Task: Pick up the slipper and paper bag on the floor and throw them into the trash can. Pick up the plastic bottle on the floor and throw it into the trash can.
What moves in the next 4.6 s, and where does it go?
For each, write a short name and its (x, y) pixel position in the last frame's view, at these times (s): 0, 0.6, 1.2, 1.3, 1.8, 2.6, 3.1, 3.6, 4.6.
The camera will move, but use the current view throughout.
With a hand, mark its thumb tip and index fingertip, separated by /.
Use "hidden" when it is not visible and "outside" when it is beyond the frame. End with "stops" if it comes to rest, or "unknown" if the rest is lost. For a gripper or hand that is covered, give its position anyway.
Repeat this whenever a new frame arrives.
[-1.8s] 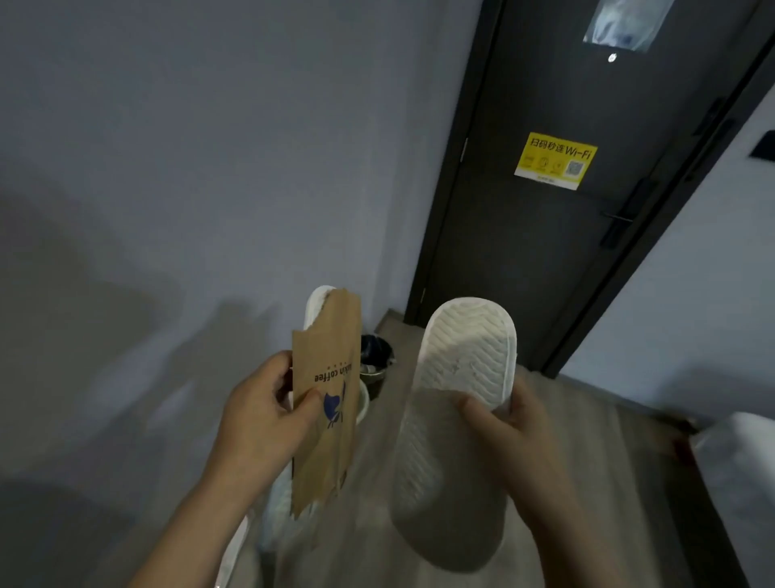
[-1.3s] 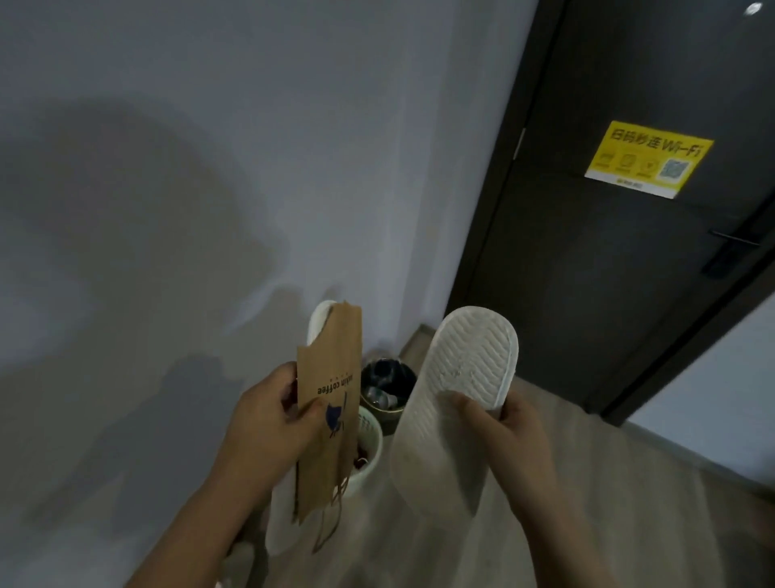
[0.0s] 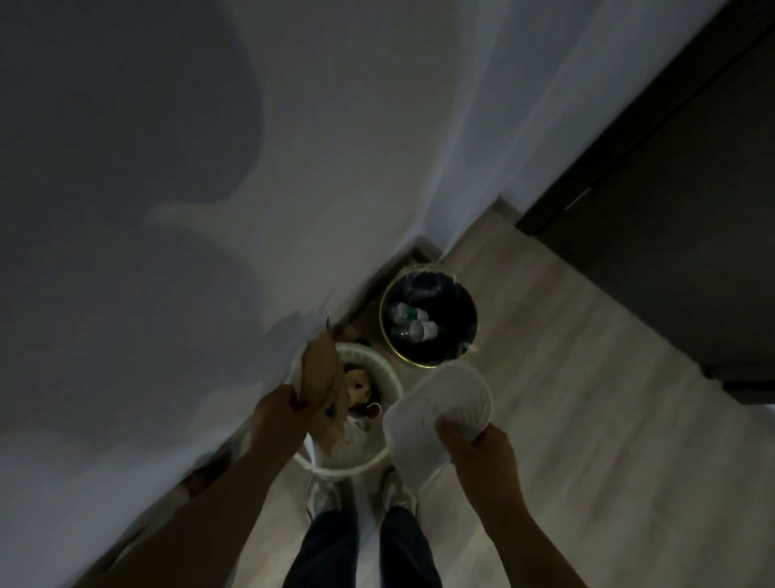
white slipper: (436, 419) (388, 403) (358, 395) (358, 395) (358, 395) hidden hidden hidden hidden
left hand: (307, 406)/(291, 415) (302, 434)/(297, 422) (260, 427)/(257, 415) (248, 426)/(242, 414) (206, 578)/(198, 535) unknown
right hand: (436, 424)/(443, 445) (377, 404)/(385, 407) (367, 432)/(377, 414) (370, 445)/(379, 420) (450, 498)/(438, 447) unknown

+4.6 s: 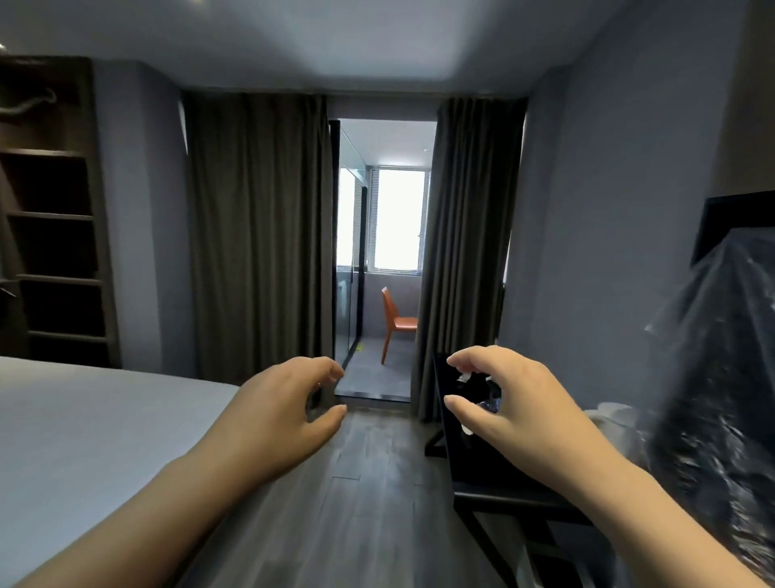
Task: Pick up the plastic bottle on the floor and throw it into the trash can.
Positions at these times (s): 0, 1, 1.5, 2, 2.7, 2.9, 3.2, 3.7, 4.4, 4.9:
left hand: (349, 405)/(350, 368) (317, 302)/(315, 292) (314, 296)/(313, 290) (319, 292)/(317, 288) (305, 291)/(302, 289) (302, 290)/(299, 288) (298, 289)/(295, 287) (275, 296)/(271, 295) (255, 315)/(250, 316) (252, 349)/(246, 353)
right hand: (445, 397)/(440, 359) (347, 295)/(346, 285) (336, 291)/(335, 284) (337, 289)/(336, 284) (322, 285)/(321, 281) (318, 285)/(317, 281) (313, 284)/(310, 282) (290, 292)/(287, 290) (268, 311)/(265, 311) (259, 342)/(255, 343)

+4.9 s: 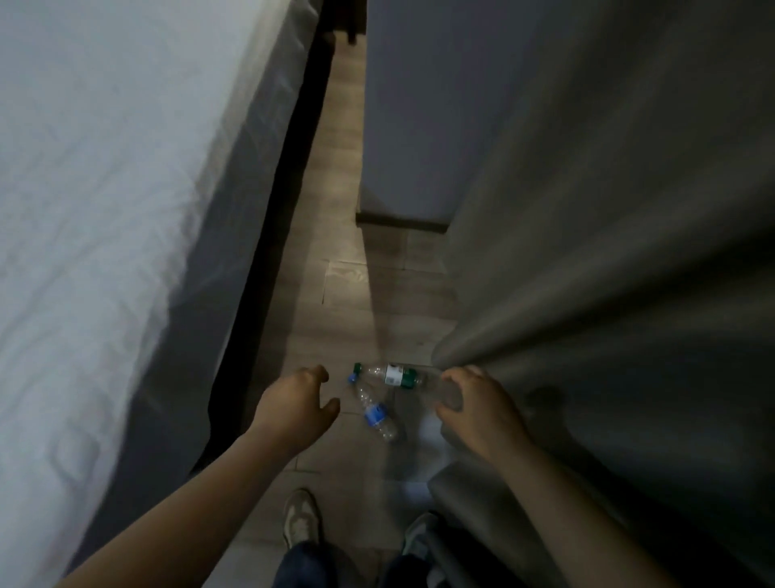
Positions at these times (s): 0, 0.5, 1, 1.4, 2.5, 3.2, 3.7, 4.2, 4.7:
plastic bottle with blue cap and label: (374, 411) (374, 411) (374, 410) (376, 409) (238, 354) hidden hidden hidden hidden
plastic bottle with green cap and label: (408, 378) (408, 378) (403, 376) (401, 378) (357, 316) hidden hidden hidden hidden
left hand: (342, 392)/(329, 368) (348, 399)/(329, 387) (373, 402)/(356, 402) (382, 401)/(362, 400) (252, 350)/(209, 342) unknown
right hand: (433, 399)/(440, 371) (400, 388)/(404, 370) (402, 389)/(407, 368) (399, 392)/(405, 372) (331, 354)/(371, 323) unknown

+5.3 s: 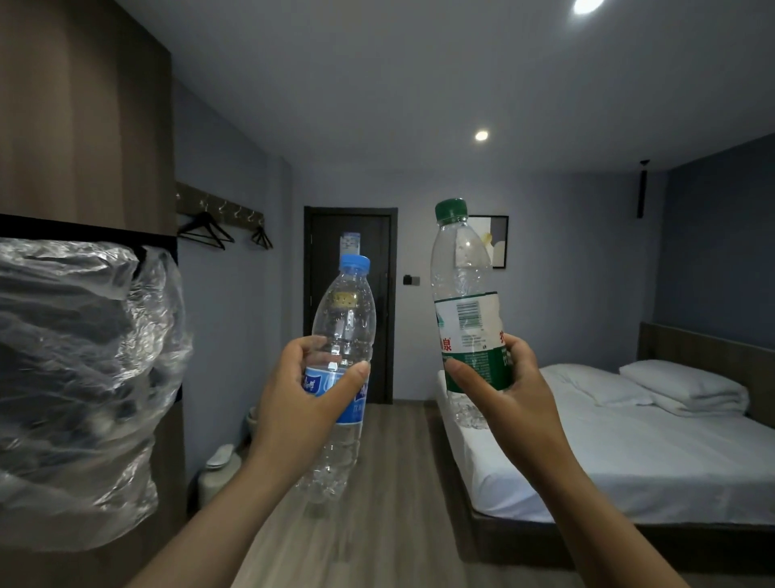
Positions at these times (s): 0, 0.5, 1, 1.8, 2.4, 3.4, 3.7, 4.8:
plastic bottle with blue cap and label: (338, 379) (324, 357) (324, 336) (307, 326) (309, 319) (296, 311) (293, 313) (275, 374)
plastic bottle with green cap and label: (467, 318) (386, 310) (383, 298) (344, 297) (342, 294) (322, 292) (319, 292) (298, 338)
left hand: (359, 369)/(332, 339) (336, 335)/(320, 324) (342, 315)/(328, 308) (317, 308)/(309, 304) (321, 303)/(313, 300) (304, 297)/(299, 295) (302, 298)/(297, 298) (282, 348)/(278, 347)
right hand: (456, 367)/(482, 330) (380, 334)/(395, 319) (379, 313)/(388, 302) (342, 305)/(347, 301) (341, 300)/(344, 298) (321, 296)/(323, 294) (318, 296)/(321, 294) (297, 339)/(301, 341)

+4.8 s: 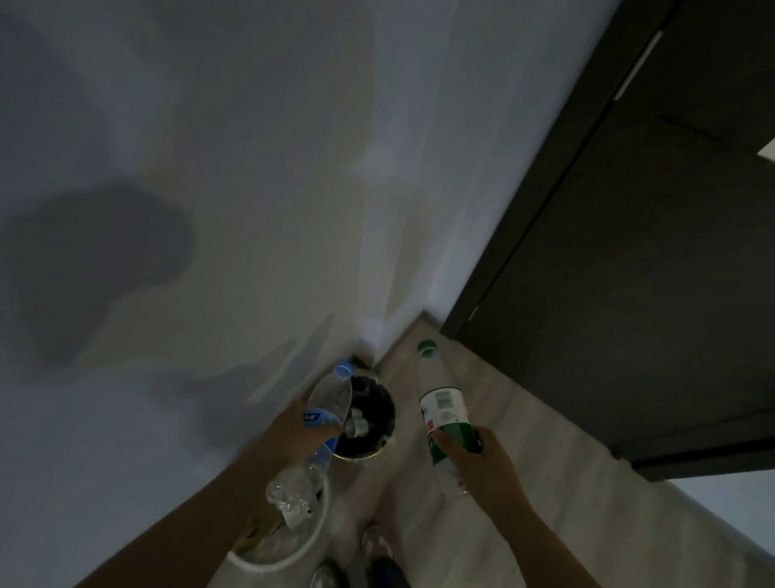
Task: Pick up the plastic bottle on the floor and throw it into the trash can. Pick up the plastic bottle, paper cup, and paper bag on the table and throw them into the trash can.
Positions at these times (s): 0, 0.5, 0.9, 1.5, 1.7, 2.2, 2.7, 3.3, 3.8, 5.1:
plastic bottle with blue cap and label: (315, 436) (352, 417) (362, 429) (362, 429) (362, 429) hidden hidden hidden hidden hidden
plastic bottle with green cap and label: (444, 417) (437, 413) (419, 419) (345, 381) (345, 381) hidden hidden hidden hidden hidden
left hand: (338, 427)/(317, 424) (369, 391)/(343, 382) (339, 401)/(329, 396) (299, 425)/(289, 410) (294, 434)/(284, 416) (183, 521)/(156, 496) unknown
right hand: (435, 429)/(455, 432) (429, 423)/(444, 428) (408, 424)/(429, 427) (362, 405)/(370, 385) (366, 410)/(367, 387) (264, 442)/(260, 409) unknown

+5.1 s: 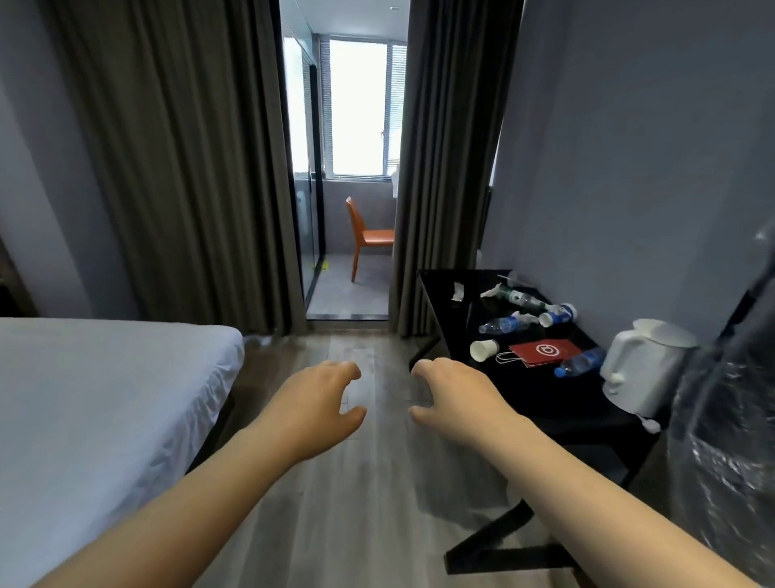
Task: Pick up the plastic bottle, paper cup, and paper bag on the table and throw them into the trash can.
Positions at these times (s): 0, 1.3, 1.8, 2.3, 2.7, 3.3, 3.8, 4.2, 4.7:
left hand: (367, 402)/(364, 366) (391, 272)/(395, 266) (420, 268)/(427, 265) (456, 277)/(466, 275) (484, 290)/(491, 289) (492, 303)/(500, 305) (500, 317)/(505, 317) (505, 325)/(508, 319) (500, 329)/(504, 324)
right hand: (415, 404)/(419, 380) (414, 280)/(425, 274) (439, 279)/(452, 275) (470, 291)/(482, 291) (501, 304)/(512, 305) (501, 316)/(513, 321) (490, 327)/(505, 337) (485, 335)/(505, 343) (486, 335)/(503, 345)

